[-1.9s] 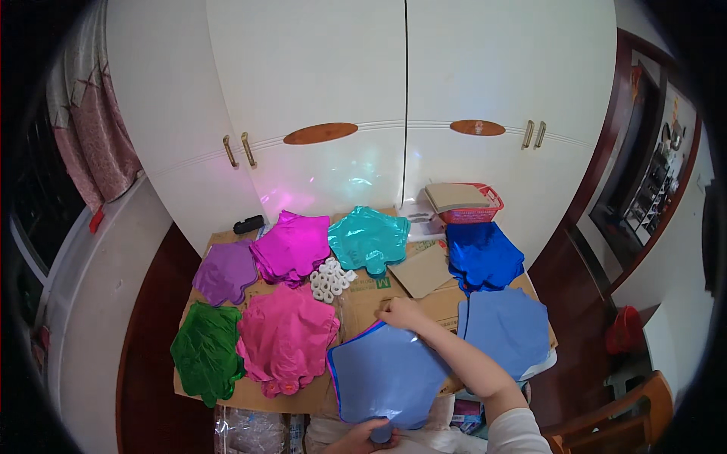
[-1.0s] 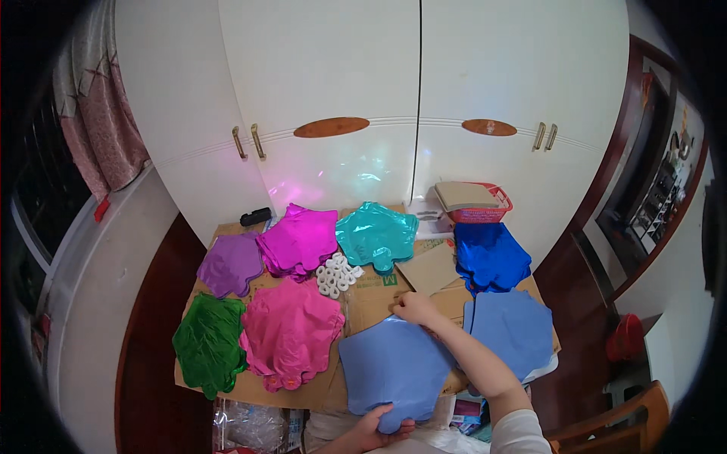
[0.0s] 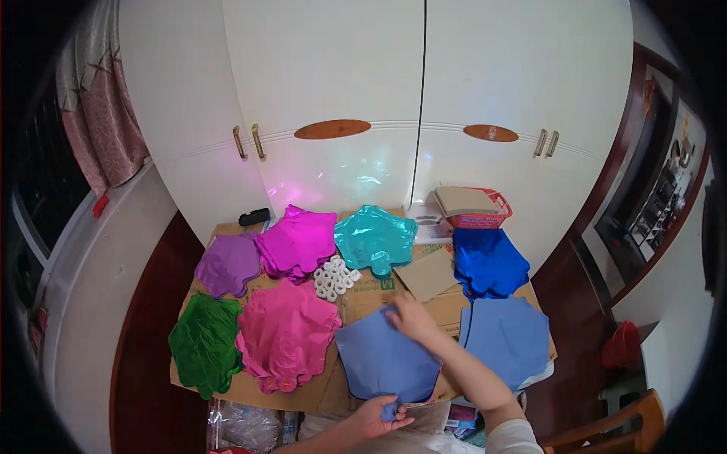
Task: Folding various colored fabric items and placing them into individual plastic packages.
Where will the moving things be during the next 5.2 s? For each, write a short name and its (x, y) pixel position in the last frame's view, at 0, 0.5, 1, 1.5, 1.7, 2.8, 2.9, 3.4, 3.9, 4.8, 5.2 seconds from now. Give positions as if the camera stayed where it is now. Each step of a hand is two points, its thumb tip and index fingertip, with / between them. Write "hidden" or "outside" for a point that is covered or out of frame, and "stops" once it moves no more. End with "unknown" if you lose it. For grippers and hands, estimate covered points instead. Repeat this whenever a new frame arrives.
stack of foil balloons, light blue and pink on the outside: (386, 358) (388, 350) (392, 350) (392, 351) (393, 350) (401, 354) stops
left hand: (396, 396)/(400, 402) (386, 394)/(396, 398) (361, 359)/(344, 356) (361, 357)/(349, 346) (361, 357)/(350, 344) (373, 377)/(381, 331) (374, 379)/(382, 332) (375, 380)/(383, 334) (376, 335)/(377, 307) (377, 396)/(393, 350) (383, 393)/(396, 347)
right hand: (388, 315)/(391, 302) (383, 356)/(381, 342) (384, 358)/(376, 344) (377, 364)/(371, 345) (378, 364)/(373, 345) (393, 334)/(398, 326) (393, 334)/(398, 326) (378, 380)/(380, 365) (381, 397)/(380, 385) (423, 332)/(429, 328) (423, 331)/(432, 317)

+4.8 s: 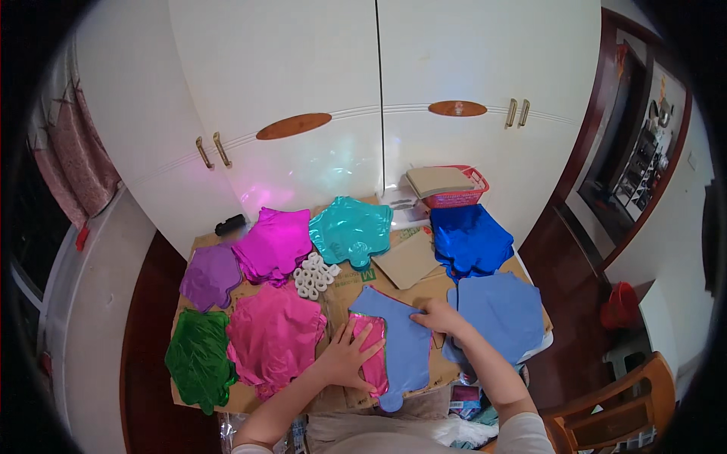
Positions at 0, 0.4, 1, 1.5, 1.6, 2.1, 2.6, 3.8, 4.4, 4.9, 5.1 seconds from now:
stack of foil balloons, light blue and pink on the outside: (393, 343) (392, 341) (378, 339) stops
left hand: (374, 389)/(383, 341) (379, 386)/(385, 338) (372, 359)/(369, 331) (369, 381)/(365, 341) (367, 376)/(366, 341) (361, 331)/(355, 330) (356, 333)/(350, 330) stops
right hand: (411, 319)/(417, 313) (411, 317)/(418, 302) (379, 371)/(384, 342) (377, 377)/(380, 351) (376, 377)/(378, 352) (377, 381)/(377, 354) (376, 387)/(377, 361) (388, 384)/(386, 362) (405, 391)/(396, 371) (405, 392)/(399, 371) (376, 368)/(378, 345)

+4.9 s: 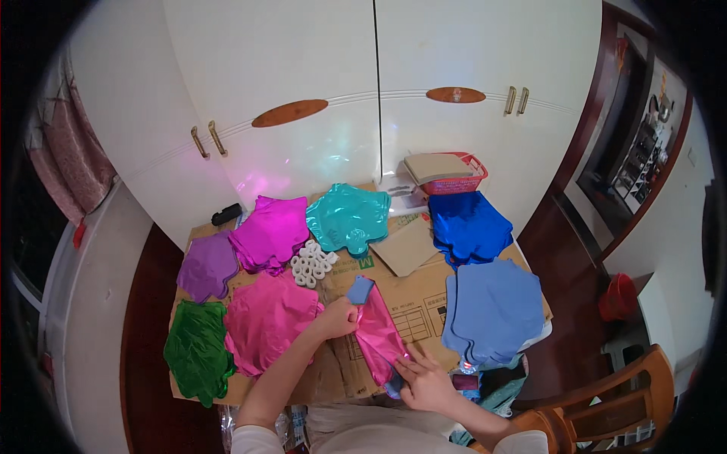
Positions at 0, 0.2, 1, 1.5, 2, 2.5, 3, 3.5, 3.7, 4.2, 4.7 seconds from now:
left hand: (356, 327)/(347, 323) (356, 325)/(348, 322) (381, 326)/(387, 304) (382, 316)/(379, 287) (378, 315)/(378, 287) (379, 313)/(377, 287) (357, 310)/(356, 288) (384, 408)/(388, 388) (372, 381)/(372, 360) (364, 334)/(353, 331) (367, 341)/(352, 334)
right hand: (405, 381)/(398, 359) (375, 357)/(377, 333) (374, 361)/(375, 340) (398, 387)/(393, 368) (395, 336)/(391, 320) (386, 360)/(393, 354) (381, 362)/(385, 355) stops

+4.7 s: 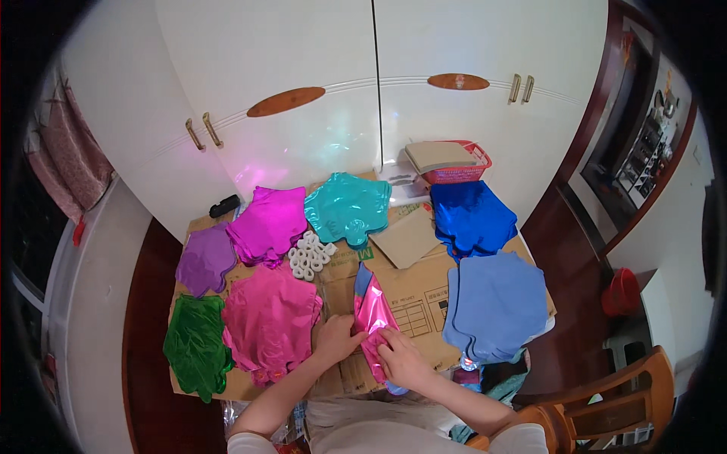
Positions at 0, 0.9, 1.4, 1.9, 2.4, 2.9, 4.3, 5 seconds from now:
stack of foil balloons, light blue and pink on the outside: (376, 323) (389, 353) (395, 360) (397, 359) (399, 366) (389, 352) stops
left hand: (366, 335)/(351, 328) (365, 353)/(375, 342) (366, 359)/(375, 341) (378, 392)/(390, 367) (381, 390)/(390, 376) (368, 357)/(366, 349) (359, 336)/(355, 334) (360, 351)/(359, 349)
right hand: (383, 359)/(382, 348) (388, 368)/(389, 341) (399, 338)/(386, 331) (408, 340)/(388, 330) (430, 377)/(409, 362) (405, 351)/(407, 347) (394, 325)/(389, 319) (388, 340)/(381, 326)

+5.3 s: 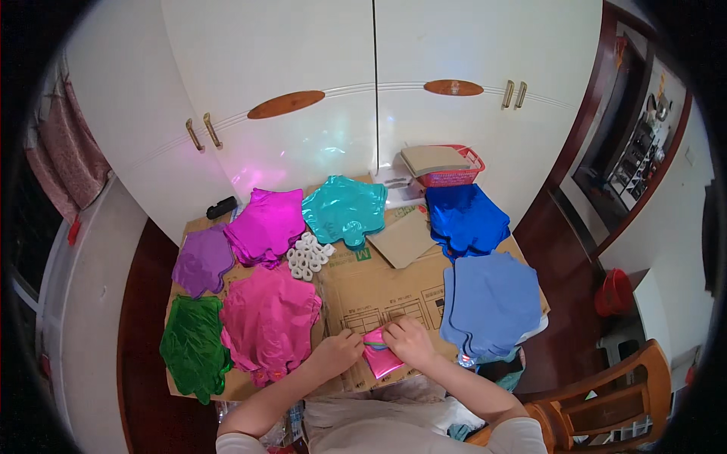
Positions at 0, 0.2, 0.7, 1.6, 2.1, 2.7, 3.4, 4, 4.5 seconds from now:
stack of foil balloons, light blue and pink on the outside: (383, 354) (381, 353) (380, 355) (378, 354) (383, 364) (391, 371) (383, 327) (373, 324) (374, 325)
brown cardboard backing card: (402, 238) (402, 238) (402, 238) (402, 238) (402, 238) (406, 235) (379, 321) stops
left hand: (355, 353)/(355, 349) (354, 353)/(355, 347) (353, 352)/(355, 345) (367, 363)/(365, 340) (388, 269)/(388, 267) (391, 259)/(388, 258) (354, 371)/(354, 363) (363, 372)/(359, 347) (363, 374)/(369, 350)
right hand: (391, 342)/(390, 337) (391, 343)/(391, 338) (387, 355)/(388, 334) (383, 355)/(382, 334) (383, 380)/(385, 347) (399, 395)/(390, 359) (385, 323)/(381, 316) (368, 324)/(363, 320) (384, 321)/(374, 301)

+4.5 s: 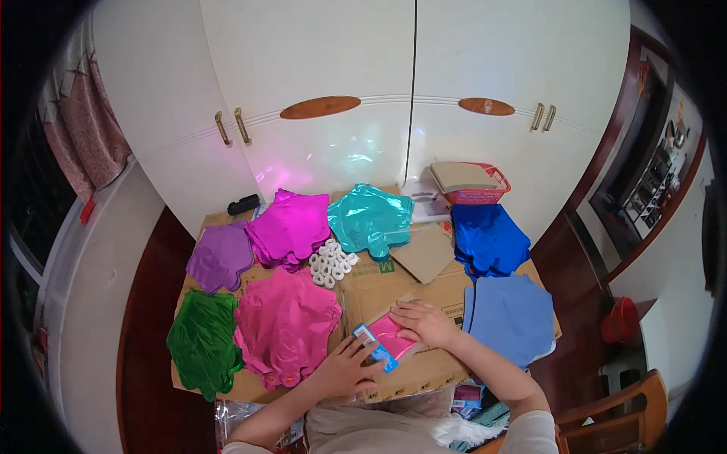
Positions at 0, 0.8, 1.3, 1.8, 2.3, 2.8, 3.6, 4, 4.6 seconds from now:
stack of foil balloons, light blue and pink on the outside: (391, 337) (391, 344) (391, 342) (389, 341) (388, 346) (388, 342) (390, 342) (386, 344) (368, 363)
brown cardboard backing card: (398, 329) (392, 332) (392, 331) (390, 332) (391, 335) (394, 329) (394, 327) (391, 334) (374, 353)
blue printed label: (375, 348) (385, 363) (385, 362) (384, 362) (384, 362) (383, 362) (384, 362) (383, 364) (361, 382)
small white ribbon roll: hidden (345, 271) (392, 312) hidden hidden hidden hidden hidden hidden
clear plastic bag: hidden hidden hidden hidden hidden hidden (426, 201) (442, 238) (422, 303)
left hand: (375, 385)/(384, 362) (400, 385)/(408, 367) (398, 386)/(408, 369) (397, 386)/(407, 368) (386, 377)/(395, 363) (385, 372)/(392, 359) (388, 374)/(395, 361) (382, 377)/(391, 362) (361, 391)/(371, 380)
right hand: (401, 334)/(393, 314) (351, 278)/(351, 274) (402, 326)/(403, 310) (390, 325)/(391, 325) (370, 322)/(366, 303) (395, 261)/(388, 245) (440, 218)/(441, 218) (458, 262)/(456, 252) (409, 328)/(411, 325)

